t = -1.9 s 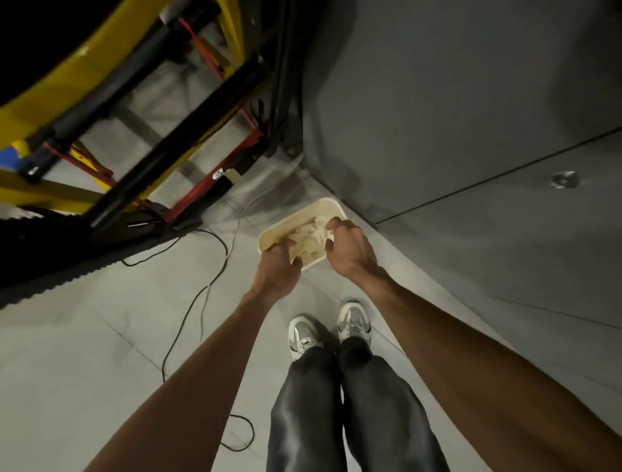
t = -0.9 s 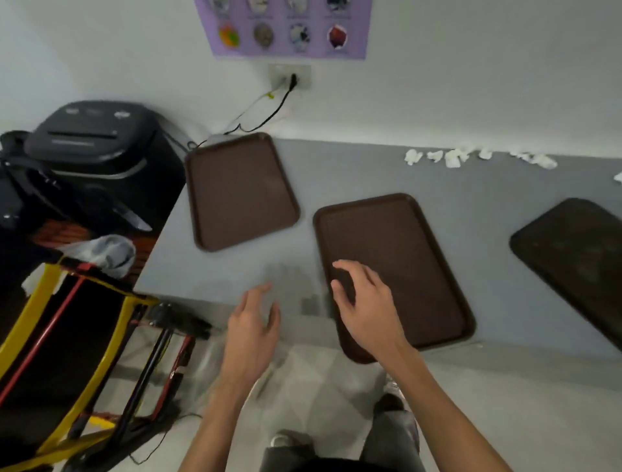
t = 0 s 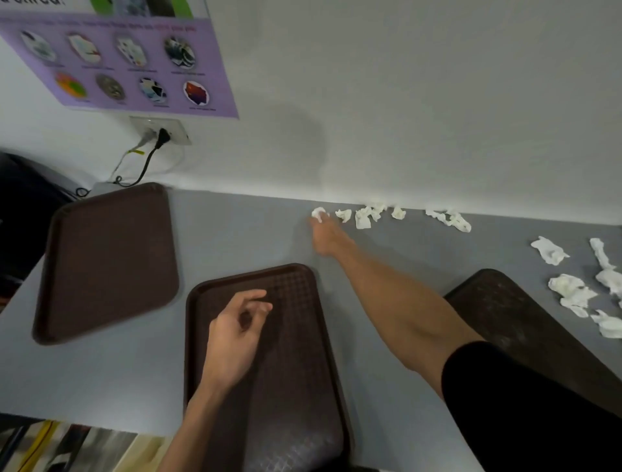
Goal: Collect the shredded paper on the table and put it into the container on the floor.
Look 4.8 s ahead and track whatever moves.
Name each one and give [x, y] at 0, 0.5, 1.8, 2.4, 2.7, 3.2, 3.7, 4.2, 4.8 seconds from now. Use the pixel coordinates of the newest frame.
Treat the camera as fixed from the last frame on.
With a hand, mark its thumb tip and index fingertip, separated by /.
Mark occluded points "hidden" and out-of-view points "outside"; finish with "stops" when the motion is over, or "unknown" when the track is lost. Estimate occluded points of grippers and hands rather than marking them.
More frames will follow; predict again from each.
small crumpled white paper wad: [319, 213] [312, 286] [210, 330] outside outside outside hidden hidden hidden
small white paper scrap: [343, 215] [343, 215] [286, 250] outside outside [151, 458] hidden hidden hidden
left hand: [264, 308]/[266, 296] [282, 292]/[289, 286] [209, 337]/[223, 321] outside outside outside outside/[108, 471] outside outside
right hand: [322, 239]/[313, 221] [315, 295]/[319, 286] [286, 255]/[283, 252] outside outside [147, 463]/[148, 461] [138, 459]/[136, 446] outside outside

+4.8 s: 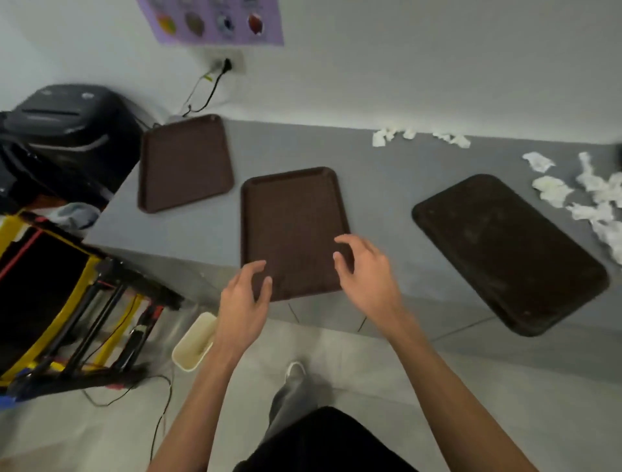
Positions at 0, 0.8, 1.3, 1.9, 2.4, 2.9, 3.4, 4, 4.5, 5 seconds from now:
squarish white paper scrap: [379, 138] [379, 138] [378, 160] [354, 162] [315, 228] [163, 340] [150, 361] hidden hidden hidden
pointed white paper scrap: [391, 133] [391, 133] [391, 133] [382, 151] [359, 209] [198, 315] [188, 331] hidden hidden hidden
left hand: [268, 279]/[264, 265] [381, 147]/[383, 138] [383, 160]/[379, 163] [358, 161]/[357, 161] [321, 231]/[319, 231] [162, 342]/[160, 344] [154, 353]/[153, 353] [173, 346]/[172, 341] [125, 335]/[120, 323] [227, 313]/[221, 299]
right hand: [337, 253]/[336, 239] [469, 169]/[469, 163] [437, 147]/[433, 140] [394, 153]/[386, 148] [370, 217]/[365, 213] [198, 315]/[192, 313] [177, 331]/[174, 330] [184, 330]/[183, 323] [143, 318]/[138, 304] [301, 283]/[298, 267]

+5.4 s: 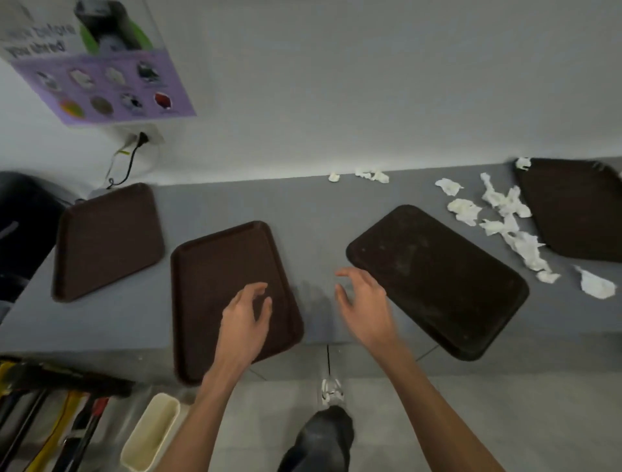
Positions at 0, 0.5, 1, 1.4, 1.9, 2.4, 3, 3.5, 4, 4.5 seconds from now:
tiny white paper wad: [333, 177] [333, 177] [330, 182] [324, 200] [281, 252] [88, 467] outside [103, 469] hidden hidden
long twisted white paper scrap: [373, 175] [373, 175] [369, 173] [356, 197] [317, 244] [181, 382] [96, 460] [144, 424] hidden hidden
left hand: [267, 300]/[266, 287] [339, 193]/[340, 184] [336, 188]/[334, 186] [319, 202]/[324, 196] [285, 254]/[284, 250] outside outside [97, 469]/[98, 467] [130, 456]/[131, 445] outside/[12, 454]
right hand: [339, 288]/[338, 274] [402, 210]/[402, 202] [385, 173]/[376, 163] [370, 191]/[366, 191] [322, 252]/[317, 247] [170, 416]/[162, 415] outside [134, 432]/[134, 429] [147, 424]/[144, 418] [50, 441]/[55, 419]

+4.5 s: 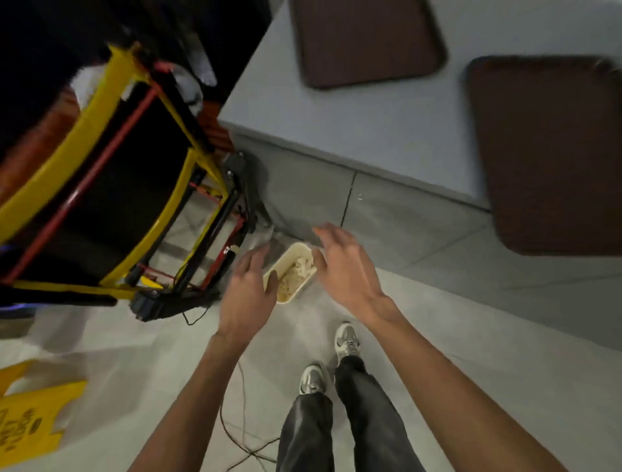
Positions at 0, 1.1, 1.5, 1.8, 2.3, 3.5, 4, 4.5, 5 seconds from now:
flat white paper scrap: outside outside outside outside outside outside outside outside [389, 379]
small crumpled white paper wad: outside outside outside outside outside outside outside outside [432, 325]
left hand: [272, 275]/[268, 247] outside outside outside outside outside outside outside [405, 378]/[403, 380]
right hand: [317, 250]/[317, 228] outside outside outside outside outside outside outside [448, 333]/[445, 327]

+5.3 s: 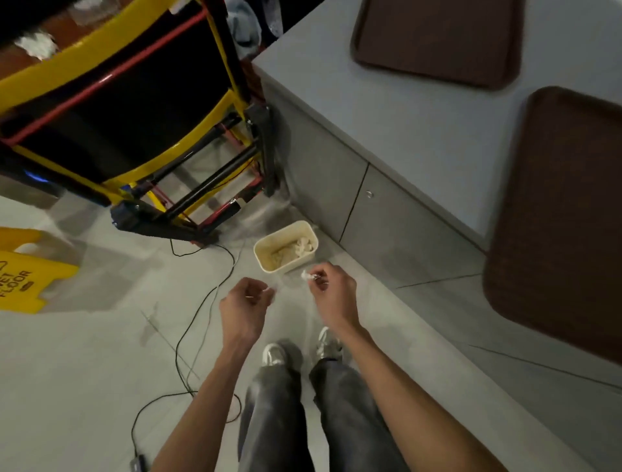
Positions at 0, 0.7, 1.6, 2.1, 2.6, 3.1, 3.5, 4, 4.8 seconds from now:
left hand: [273, 290]/[267, 292] [270, 252]/[269, 244] [545, 388]/[567, 347] outside outside outside outside outside unknown
right hand: [309, 282]/[310, 276] [295, 245]/[293, 235] outside outside outside outside outside outside unknown

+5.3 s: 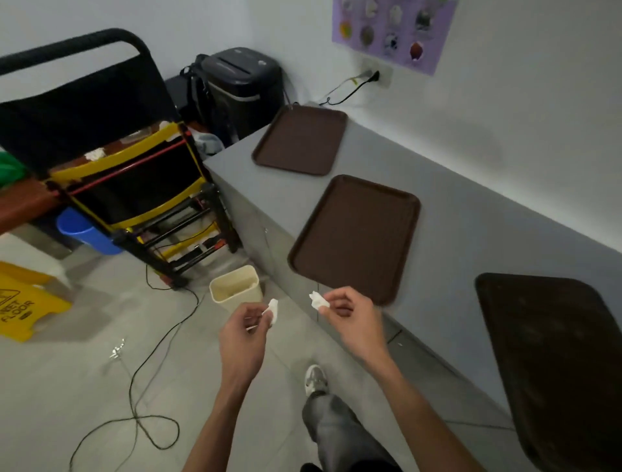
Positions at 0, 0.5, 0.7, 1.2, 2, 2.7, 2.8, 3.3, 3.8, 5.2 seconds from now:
folded white paper scrap: [271, 310] [199, 274] [200, 272] [222, 276] hidden hidden hidden hidden hidden hidden
small white paper scrap: [319, 301] [222, 261] [222, 261] [233, 272] hidden hidden hidden hidden hidden hidden
left hand: [270, 312]/[269, 308] [195, 269]/[193, 269] [196, 267]/[195, 267] [211, 275]/[214, 273] [209, 225]/[214, 222] [429, 344]/[433, 343] [471, 362]/[474, 360] outside outside outside
right hand: [320, 312]/[325, 304] [220, 262]/[224, 261] [221, 262]/[224, 261] [234, 271]/[241, 266] [228, 236]/[233, 231] [508, 404]/[510, 397] [556, 435]/[559, 427] outside outside outside

